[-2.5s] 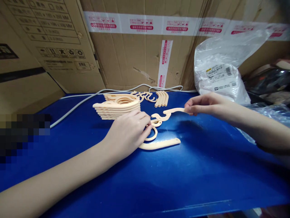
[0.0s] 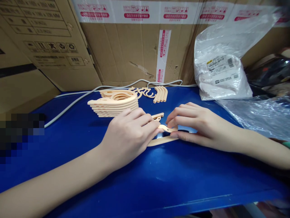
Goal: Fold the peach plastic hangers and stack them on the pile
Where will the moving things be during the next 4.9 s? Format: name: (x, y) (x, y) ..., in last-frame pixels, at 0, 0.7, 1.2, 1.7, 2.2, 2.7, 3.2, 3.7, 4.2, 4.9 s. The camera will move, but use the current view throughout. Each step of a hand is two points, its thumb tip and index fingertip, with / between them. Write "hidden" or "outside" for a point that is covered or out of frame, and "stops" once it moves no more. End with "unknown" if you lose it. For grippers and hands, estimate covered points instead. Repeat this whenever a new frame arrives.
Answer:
peach folding hanger: (154, 132) (152, 130) (154, 129) (156, 131) (159, 126) stops
peach notched hanger end piece: (169, 129) (170, 120) (171, 123) (177, 117) (178, 120) (180, 121) (180, 120) (179, 119) (181, 121) (182, 123)
left hand: (161, 128)/(155, 128) (149, 124)/(147, 126) (155, 125)/(151, 121) (167, 145)/(161, 137) (165, 134)/(158, 138) (163, 131)/(158, 135) (162, 130)/(164, 129) (160, 129)/(163, 130) (160, 130)/(161, 134) (162, 131)/(160, 137)
right hand: (172, 136)/(169, 133) (173, 126)/(173, 125) (173, 128)/(173, 127) (177, 124)/(179, 124) (178, 122)/(191, 130) (178, 126)/(190, 134) (174, 126)/(177, 133) (175, 124)/(174, 126) (175, 125)/(185, 129) (176, 127)/(187, 130)

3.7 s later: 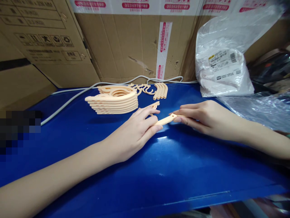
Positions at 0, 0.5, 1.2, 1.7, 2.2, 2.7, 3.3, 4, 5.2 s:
peach folding hanger: (159, 119) (159, 120) (159, 121) (159, 120) (159, 120) (160, 121) (161, 131) (157, 130) (156, 129)
peach notched hanger end piece: (179, 115) (182, 117) (184, 119) (184, 120) (184, 120) (186, 122) (193, 136) (190, 139) (176, 140)
left hand: (160, 126)/(163, 127) (160, 127)/(161, 131) (162, 127)/(160, 134) (162, 128)/(159, 135) (161, 127)/(159, 134) (162, 128)/(160, 135) (162, 128)/(160, 132) (159, 124)/(156, 109) (157, 124)/(158, 113)
right hand: (176, 121)/(174, 123) (176, 122)/(186, 126) (177, 124)/(188, 127) (175, 124)/(188, 130) (175, 123)/(188, 130) (176, 125)/(189, 129) (179, 143)/(205, 142) (175, 153)/(183, 145) (172, 152)/(166, 146)

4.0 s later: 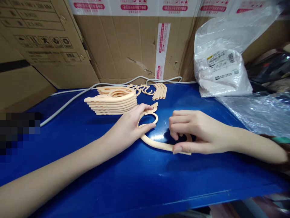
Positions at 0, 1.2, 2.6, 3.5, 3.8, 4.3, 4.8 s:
peach folding hanger: (155, 130) (154, 130) (155, 124) (159, 129) (169, 133) (164, 127) (163, 118)
peach notched hanger end piece: (188, 139) (174, 140) (165, 123) (165, 124) (172, 122) (156, 120) (153, 111)
left hand: (157, 124)/(155, 110) (156, 124)/(156, 113) (155, 123)/(157, 113) (144, 119)/(159, 113) (152, 130)/(161, 114) (162, 140)/(160, 112) (161, 132)/(158, 106)
right hand: (172, 153)/(181, 145) (170, 152)/(164, 146) (168, 128)/(163, 124) (174, 117)/(168, 113) (168, 131)/(163, 116) (170, 143)/(158, 116) (173, 114)/(182, 121)

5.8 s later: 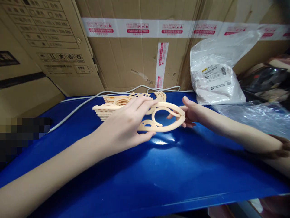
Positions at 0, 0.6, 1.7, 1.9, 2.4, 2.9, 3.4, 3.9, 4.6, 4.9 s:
peach folding hanger: (160, 117) (117, 99) (118, 101) stops
left hand: (152, 128)/(158, 105) (111, 104)/(115, 90) (109, 108)/(112, 90) (109, 107)/(112, 90) (109, 108)/(112, 90) (105, 97)/(107, 91) (107, 96)/(107, 91) (105, 96)/(106, 91) (160, 144)/(164, 127) (159, 144)/(161, 127)
right hand: (178, 97)/(173, 123) (168, 128)/(162, 122) stops

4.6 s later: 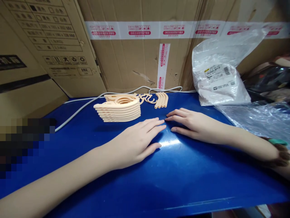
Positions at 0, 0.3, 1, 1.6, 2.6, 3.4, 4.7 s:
peach plastic hanger hook: (150, 100) (150, 100) (150, 100) (146, 100) (161, 130) (157, 140) (158, 140)
left hand: (162, 145)/(166, 129) (161, 146)/(163, 128) (158, 148)/(160, 131) (155, 149)/(158, 131) (158, 148)/(159, 124) (155, 149)/(157, 128) (156, 149)/(157, 128)
right hand: (172, 130)/(165, 122) (171, 131)/(164, 122) (153, 103)/(154, 101) (148, 102)/(150, 103) (166, 136)/(167, 136) (159, 107)/(158, 102) (162, 110)/(157, 99)

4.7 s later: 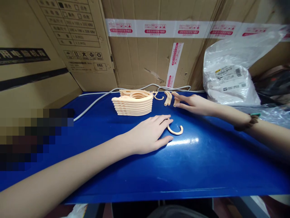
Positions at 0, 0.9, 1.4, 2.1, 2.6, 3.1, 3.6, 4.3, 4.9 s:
peach plastic hanger hook: (174, 131) (181, 139) (184, 144) (180, 146) (170, 140) (178, 121) (180, 121) (182, 124) (182, 118)
peach curved hanger arm: (176, 99) (186, 108) (183, 113) (179, 112) (175, 115) (173, 116) (169, 119) stops
peach curved hanger arm: (179, 99) (189, 109) (185, 113) (198, 120) (195, 115) stops
left hand: (173, 139)/(173, 121) (173, 138)/(180, 129) (175, 138)/(183, 132) (178, 129)/(177, 123) (172, 126)/(172, 125) (170, 122)/(164, 124) (168, 125)/(165, 116) (162, 125)/(167, 116) (166, 125)/(170, 116)
right hand: (176, 106)/(170, 95) (185, 113)/(182, 107) (186, 118)/(179, 117) (189, 116)/(182, 111) (180, 154)/(171, 148) (185, 122)/(177, 121) (181, 134)/(175, 114) (184, 138)/(175, 111) (181, 131)/(179, 109)

